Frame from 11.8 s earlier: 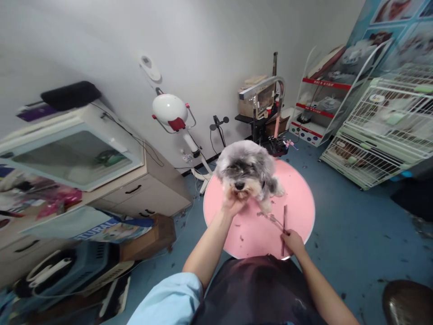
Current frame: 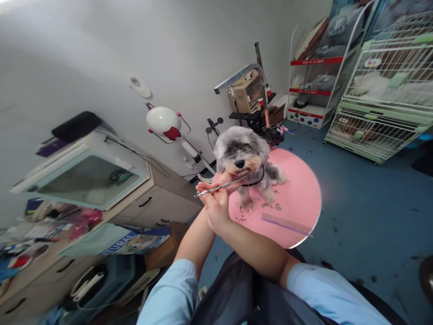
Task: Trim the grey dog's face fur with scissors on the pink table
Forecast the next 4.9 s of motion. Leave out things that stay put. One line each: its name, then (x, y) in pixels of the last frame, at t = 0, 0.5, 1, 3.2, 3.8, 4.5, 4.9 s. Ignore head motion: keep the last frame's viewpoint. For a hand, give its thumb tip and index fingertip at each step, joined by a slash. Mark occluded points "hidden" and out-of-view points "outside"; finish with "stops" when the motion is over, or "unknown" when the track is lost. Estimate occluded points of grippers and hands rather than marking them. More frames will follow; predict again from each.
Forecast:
curved metal grooming scissors: (221, 186) (223, 185) (227, 191) (229, 194) (227, 193) (229, 191) (235, 194)
right hand: (199, 190)/(210, 189) (201, 187)/(214, 185) (206, 201)/(218, 195) (218, 209)/(222, 201) (212, 207)/(218, 199) (223, 206)/(223, 197) (225, 208)/(227, 201)

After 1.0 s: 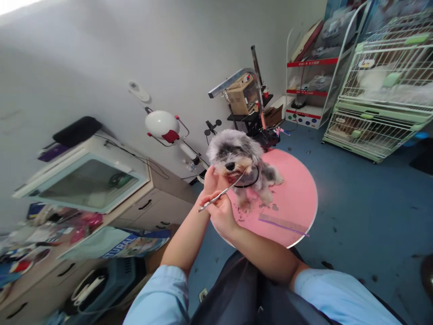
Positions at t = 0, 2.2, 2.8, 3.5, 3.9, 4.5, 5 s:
curved metal grooming scissors: (223, 192) (225, 195) (223, 195) (226, 192) (231, 195) (262, 164) (253, 127)
right hand: (202, 203)/(214, 196) (215, 210)/(218, 202) (208, 208)/(214, 200) (220, 207)/(219, 198) (221, 209)/(224, 202) (247, 162)/(246, 165) (244, 142)/(248, 150)

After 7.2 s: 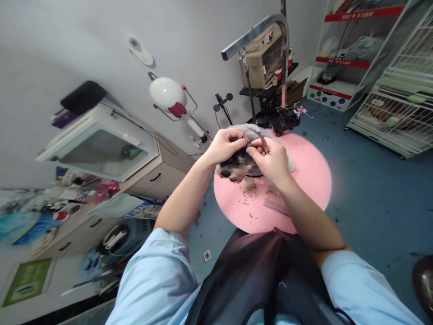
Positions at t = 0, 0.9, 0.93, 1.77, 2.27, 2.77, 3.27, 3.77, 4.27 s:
curved metal grooming scissors: (260, 140) (272, 162) (269, 169) (249, 175) (248, 191) (240, 166) (241, 165) (248, 160) (248, 158)
grey fluffy dog: (247, 159) (247, 157) (247, 157) (250, 158) (249, 154) (251, 150) (250, 149) (247, 149) (246, 149)
left hand: (247, 142)/(246, 146) (232, 150)/(232, 150) (232, 151)/(232, 151) (231, 152)/(229, 148) (235, 167)/(228, 173) (233, 166)/(227, 166) stops
right hand: (249, 148)/(252, 149) (255, 174)/(258, 170) (252, 179)/(256, 173) (245, 184)/(245, 178) (239, 199)/(241, 189) (230, 175)/(233, 168) (236, 176)/(238, 169) (248, 173)/(246, 168) (246, 174)/(245, 169)

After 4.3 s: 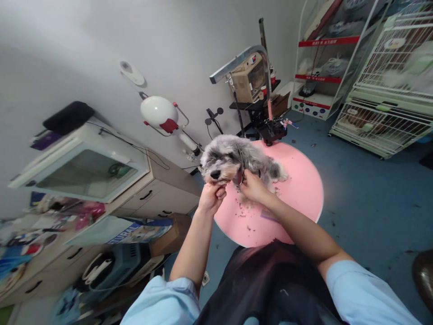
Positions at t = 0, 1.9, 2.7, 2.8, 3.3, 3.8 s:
curved metal grooming scissors: (242, 170) (251, 183) (248, 187) (247, 187) (269, 193) hidden
grey fluffy dog: (238, 162) hidden (236, 172) (236, 172) (237, 170) (241, 165)
purple grooming comb: (271, 216) (271, 216) (271, 216) (271, 216) (271, 216) (294, 217)
right hand: (241, 186)/(239, 180) (252, 193)/(249, 191) (247, 197)/(246, 193) (247, 197)/(245, 193) (265, 204)/(263, 201) (301, 215)/(305, 220)

